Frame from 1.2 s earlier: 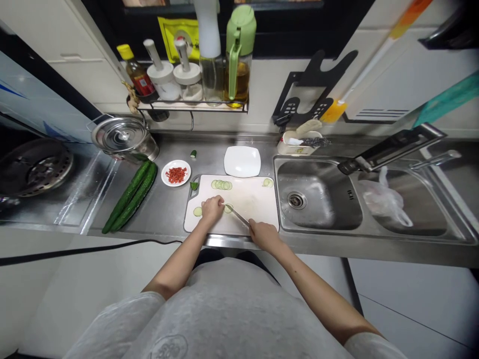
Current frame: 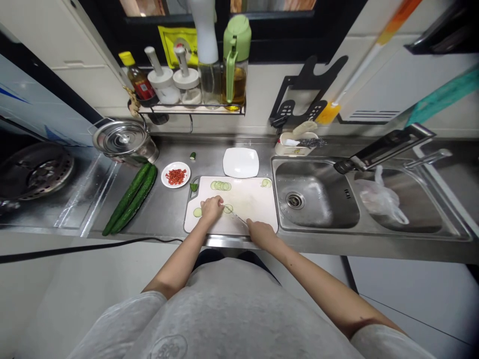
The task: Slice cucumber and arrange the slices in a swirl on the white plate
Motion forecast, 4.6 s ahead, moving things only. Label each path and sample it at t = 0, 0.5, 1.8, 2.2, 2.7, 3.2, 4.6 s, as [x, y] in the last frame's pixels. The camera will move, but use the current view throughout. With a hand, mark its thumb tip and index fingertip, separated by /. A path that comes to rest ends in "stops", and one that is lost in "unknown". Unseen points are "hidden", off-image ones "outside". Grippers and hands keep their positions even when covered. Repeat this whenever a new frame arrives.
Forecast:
kitchen knife: [242, 220] [245, 223] [255, 209] stops
cucumber slice: [228, 208] [228, 209] [230, 209] [229, 208] [204, 214] [197, 212] [197, 212]
left hand: [223, 205]/[222, 203] [223, 205]/[223, 203] [225, 209]/[227, 206] [226, 206]/[228, 206] [201, 213]/[203, 212] [196, 210]/[196, 209] [229, 186]/[230, 182]
right hand: [253, 229]/[250, 226] [258, 233]/[255, 231] [263, 220]/[262, 220] stops

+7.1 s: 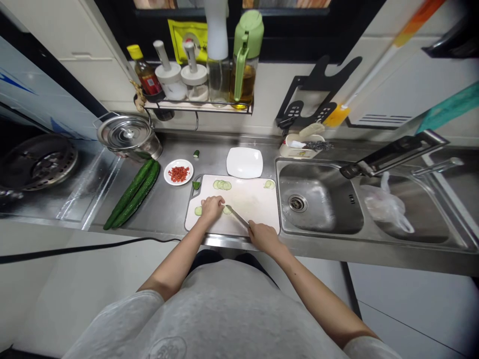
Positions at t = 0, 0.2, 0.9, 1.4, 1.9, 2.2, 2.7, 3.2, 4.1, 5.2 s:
kitchen knife: [240, 219] [240, 220] [240, 220] [240, 221] [241, 221] [242, 223] [246, 225] [254, 218] [254, 208] [254, 208]
cucumber slice: [227, 210] [227, 211] [227, 210] [227, 210] [227, 210] [228, 210] [227, 209] [228, 210] [222, 212] [199, 209]
left hand: [222, 205]/[224, 203] [222, 205]/[224, 203] [223, 205]/[224, 203] [222, 205]/[223, 203] [222, 205]/[224, 203] [222, 205]/[224, 203] [222, 205]/[223, 203] [224, 208]/[223, 204] [219, 211]/[223, 208] [196, 208]/[196, 206]
right hand: [250, 229]/[251, 228] [250, 229]/[249, 229] [249, 228]/[249, 228] [250, 230]/[248, 228] [251, 230]/[249, 229] [254, 234]/[251, 231] [257, 238]/[255, 235] [263, 231]/[263, 230] [260, 220]/[261, 220] [259, 219]/[261, 220]

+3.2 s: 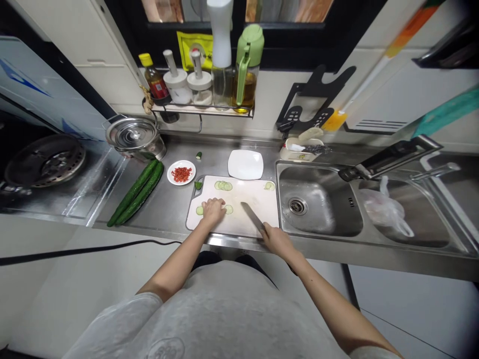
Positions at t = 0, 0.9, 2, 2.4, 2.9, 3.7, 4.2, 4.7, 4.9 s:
kitchen knife: [254, 217] [254, 208] [253, 208] [252, 208] [253, 207] [252, 208] [245, 214] [241, 217] [240, 217]
cucumber slice: [228, 209] [223, 211] [200, 208] stops
left hand: [225, 208]/[224, 204] [220, 210]/[224, 207] [197, 207]/[197, 205] [217, 193]/[217, 190] [228, 185]/[230, 182] [227, 201]/[228, 200] stops
right hand: [262, 230]/[263, 230] [259, 219]/[261, 220] [259, 219]/[260, 220] [259, 219]/[260, 220] [260, 219]/[260, 221] [259, 219]/[259, 220] [253, 224]/[254, 225] [249, 225]/[250, 226] [249, 225]/[249, 226]

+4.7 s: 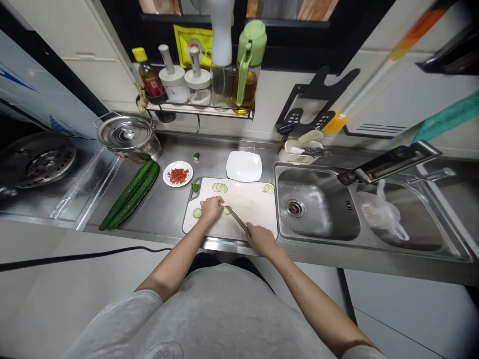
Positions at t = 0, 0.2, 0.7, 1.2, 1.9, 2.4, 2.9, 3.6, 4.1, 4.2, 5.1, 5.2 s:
kitchen knife: [239, 221] [239, 221] [238, 221] [237, 221] [241, 225] [246, 229] [253, 211] stops
cucumber slice: [227, 210] [227, 210] [227, 210] [228, 210] [227, 211] [227, 210] [228, 210] [226, 209] [198, 212] stops
left hand: [221, 206]/[223, 204] [221, 206]/[223, 204] [221, 206]/[223, 203] [222, 206]/[223, 203] [221, 206]/[223, 203] [221, 208]/[223, 204] [227, 210]/[225, 206] [222, 209]/[225, 208] [195, 211]/[195, 209] [194, 211]/[195, 208] [222, 189]/[224, 183] [222, 188]/[226, 183]
right hand: [248, 230]/[248, 230] [247, 230]/[247, 230] [248, 230]/[247, 230] [248, 232]/[245, 230] [253, 237]/[250, 235] [259, 243]/[257, 241] [260, 222]/[261, 222] stops

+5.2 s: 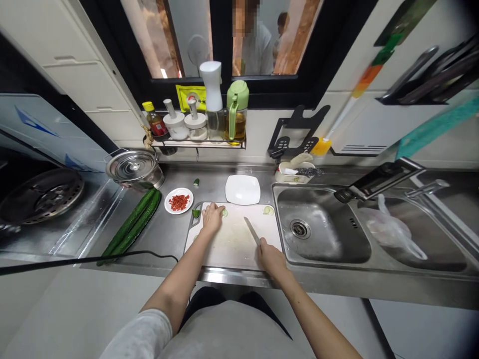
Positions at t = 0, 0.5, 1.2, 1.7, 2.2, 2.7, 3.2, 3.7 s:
kitchen knife: [253, 232] [253, 232] [252, 232] [244, 241] [239, 247] stops
left hand: [222, 213]/[225, 207] [222, 213]/[224, 212] [224, 232]/[227, 231] stops
right hand: [261, 247]/[261, 245] [261, 246]/[261, 245] [261, 248]/[260, 244] [255, 256]/[255, 254] [250, 260]/[249, 257] [250, 261]/[248, 257] [250, 261]/[246, 256] [251, 263]/[248, 260]

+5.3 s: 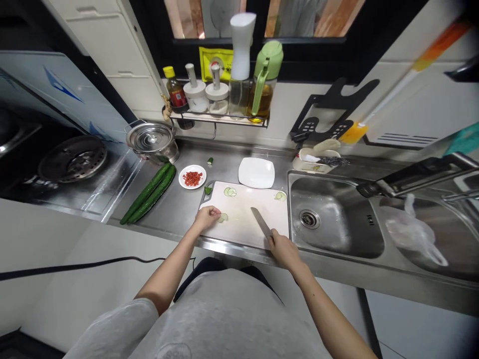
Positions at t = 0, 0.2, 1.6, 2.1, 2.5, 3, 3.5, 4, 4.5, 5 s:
kitchen knife: [262, 223] [261, 222] [262, 223] [261, 223] [261, 222] [253, 225] [248, 228] stops
cucumber slice: [233, 192] [233, 192] [233, 192] [234, 198] [239, 216] stops
right hand: [270, 237]/[271, 237] [269, 235]/[270, 235] [270, 236]/[269, 237] [270, 236]/[269, 237] [269, 236]/[269, 236] [263, 238]/[262, 238] [256, 239]/[255, 237] stops

